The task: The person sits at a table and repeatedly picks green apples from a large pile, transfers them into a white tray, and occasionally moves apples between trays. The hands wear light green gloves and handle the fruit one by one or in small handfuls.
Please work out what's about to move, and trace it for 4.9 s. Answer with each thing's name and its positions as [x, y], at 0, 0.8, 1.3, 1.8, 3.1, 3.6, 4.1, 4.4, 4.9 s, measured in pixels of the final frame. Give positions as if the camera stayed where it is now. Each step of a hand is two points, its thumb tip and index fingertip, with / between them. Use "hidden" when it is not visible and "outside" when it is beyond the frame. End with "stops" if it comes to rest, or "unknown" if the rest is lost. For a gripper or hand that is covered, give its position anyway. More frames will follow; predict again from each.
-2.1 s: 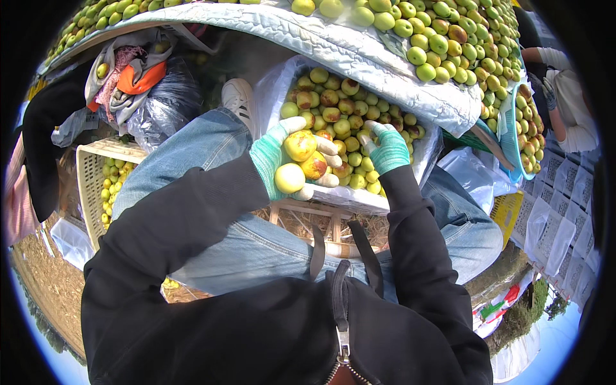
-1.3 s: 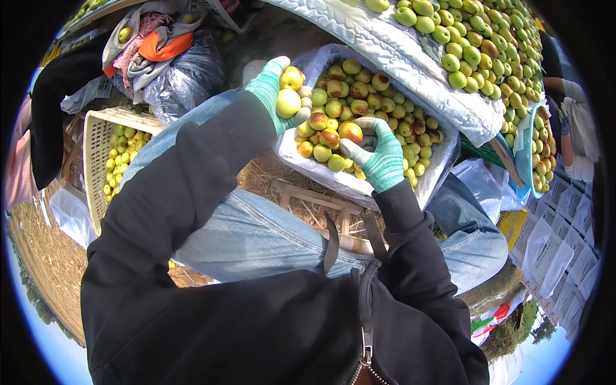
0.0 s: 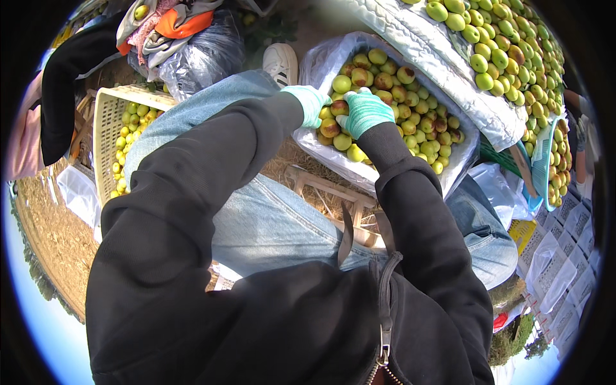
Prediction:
pale green apple: hidden hidden hidden hidden hidden hidden hidden [323, 94] [383, 143]
yellow apple with red marks: hidden [327, 111] [320, 127] [321, 134] [321, 134] hidden hidden hidden hidden
red and yellow apple: [339, 108] [347, 105] [351, 108] [372, 128] [370, 118] [335, 105] [330, 108] hidden hidden
yellow blushed apple: hidden hidden hidden hidden hidden hidden [382, 136] [407, 138] [401, 154]
left hand: [318, 122]/[326, 104] [321, 122]/[331, 97] [323, 115]/[334, 100] [320, 110]/[335, 108] [303, 105]/[313, 90] [316, 131]/[320, 113] [316, 127]/[313, 110] [322, 53]/[347, 76] [378, 131]/[376, 107]
right hand: [344, 118]/[349, 103] [342, 119]/[353, 104] [346, 122]/[358, 105] [361, 139]/[376, 124] [360, 133]/[376, 114] [339, 116]/[344, 99] [367, 148]/[376, 122] [395, 148]/[410, 123] [371, 157]/[383, 122]

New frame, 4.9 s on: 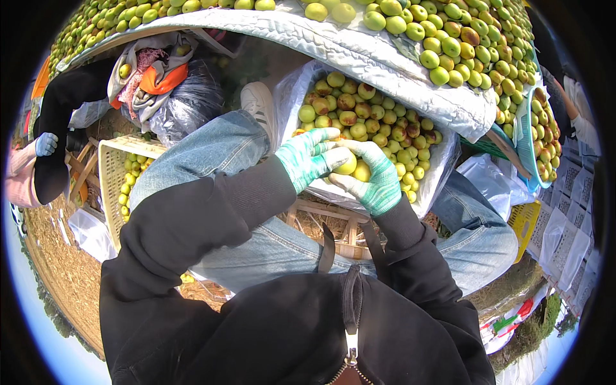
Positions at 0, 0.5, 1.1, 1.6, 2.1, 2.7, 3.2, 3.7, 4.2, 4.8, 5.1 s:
pale green apple: [345, 163] [392, 156] hidden hidden hidden hidden hidden hidden hidden hidden hidden
yellow blushed apple: [362, 170] [390, 166] [408, 163] hidden hidden hidden hidden hidden hidden hidden hidden
handful of green apples: hidden hidden hidden hidden hidden [439, 32] [412, 81] [412, 82] [412, 82] [411, 94] [399, 95]
left hand: [336, 153]/[336, 130] [296, 25]/[300, 12] [321, 7]/[346, 15] [363, 32]/[373, 42] [414, 57]/[421, 64] [406, 22]/[415, 37] [405, 38]/[415, 56] [406, 49]/[406, 61] [406, 42]/[401, 50] [405, 57]/[401, 63] [395, 62]/[383, 62]
right hand: [335, 178]/[341, 143] [385, 166]/[395, 149] [400, 173]/[410, 157] [427, 150]/[428, 139] [476, 50]/[480, 48] [431, 26]/[438, 20] outside outside outside outside outside

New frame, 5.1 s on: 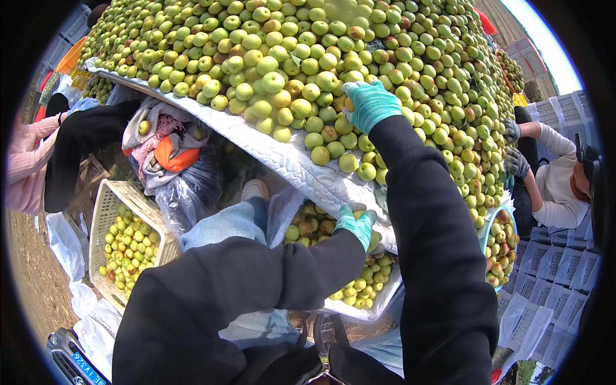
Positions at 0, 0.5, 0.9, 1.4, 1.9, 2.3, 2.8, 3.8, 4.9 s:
handful of green apples: [370, 239] [334, 245] [333, 259] [359, 295] hidden hidden hidden hidden hidden
red-tinged apple: hidden [394, 282] [384, 300] hidden hidden hidden hidden hidden hidden
left hand: [373, 211]/[364, 206] [347, 217]/[345, 222] [349, 233]/[345, 238] [373, 270]/[362, 265] [357, 185]/[364, 185] [356, 187]/[363, 187] [353, 189]/[358, 190] [399, 243]/[398, 239] [419, 202]/[421, 211]
right hand: [351, 108]/[352, 91] [390, 264]/[394, 261] [384, 283]/[385, 281] [385, 289]/[385, 285] [346, 299]/[357, 285] [387, 275]/[395, 268] [362, 264]/[370, 254] [449, 228]/[448, 229] [469, 172]/[471, 159]

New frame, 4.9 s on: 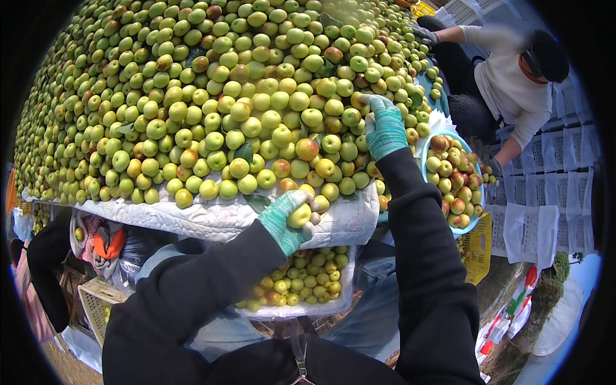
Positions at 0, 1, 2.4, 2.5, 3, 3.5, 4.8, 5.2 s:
yellow-green apple: [299, 215] [268, 267] [341, 306] [343, 309] [329, 323] [318, 335] [288, 300] [290, 263]
reddish-brown apple: hidden [331, 198] [379, 281] [407, 290] hidden hidden hidden hidden
yellow-orange apple: hidden [344, 223] [358, 298] [357, 301] [315, 290] [335, 326] hidden hidden
left hand: [298, 190]/[309, 197] [274, 228]/[277, 255] [353, 315]/[363, 283] [356, 318]/[358, 287] [315, 301]/[313, 277] [333, 335]/[334, 316] [253, 295]/[270, 286] [170, 281]/[185, 266]
right hand: [362, 118]/[357, 103] [347, 217]/[326, 178] [401, 275]/[372, 271] [432, 278]/[415, 273] [454, 220]/[450, 217] [330, 341]/[333, 315] [283, 309]/[283, 288] [287, 274]/[290, 255]

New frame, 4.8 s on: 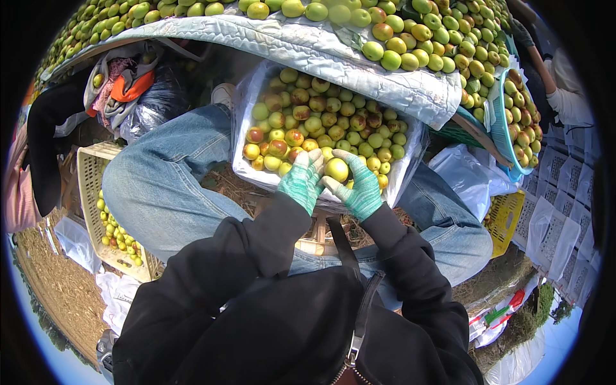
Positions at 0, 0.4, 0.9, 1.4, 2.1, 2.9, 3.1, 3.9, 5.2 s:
yellow-green apple: [336, 170] [342, 136] hidden hidden hidden hidden hidden hidden hidden
handful of yellow and red apples: hidden hidden hidden hidden hidden [356, 2] [355, 3] [360, 15] outside
left hand: [296, 151]/[317, 151] [205, 84]/[232, 75] [285, 58]/[298, 62] [376, 81]/[386, 87] [377, 26]/[385, 34] outside outside outside outside
right hand: [326, 180]/[334, 154] [336, 148]/[344, 128] [354, 133]/[357, 117] [405, 39]/[402, 26] outside outside outside outside outside

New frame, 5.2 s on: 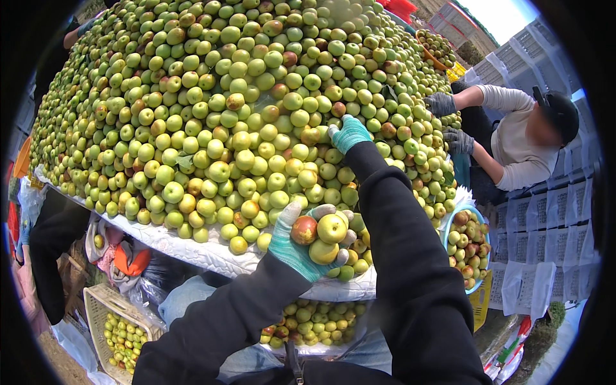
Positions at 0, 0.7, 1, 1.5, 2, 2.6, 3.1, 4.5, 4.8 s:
handful of yellow and red apples: [321, 237] [337, 261] [339, 262] [329, 252] [318, 251] [316, 258] [325, 267] [314, 266] [311, 265]
handful of green apples: hidden hidden hidden hidden hidden hidden hidden [161, 38] [280, 1]
left hand: [291, 201]/[327, 206] [318, 221]/[361, 237] [318, 223]/[362, 241] [304, 215]/[346, 226] [290, 216]/[331, 224] [287, 221]/[333, 231] [296, 233]/[339, 242] [283, 235]/[326, 241] [280, 233]/[322, 238]
right hand: [331, 124]/[346, 119] [336, 128]/[338, 121] [318, 125]/[326, 110] [313, 85]/[332, 80] [285, 80]/[290, 65] [392, 67]/[397, 68] [381, 76]/[393, 70] [144, 45]/[167, 26] outside

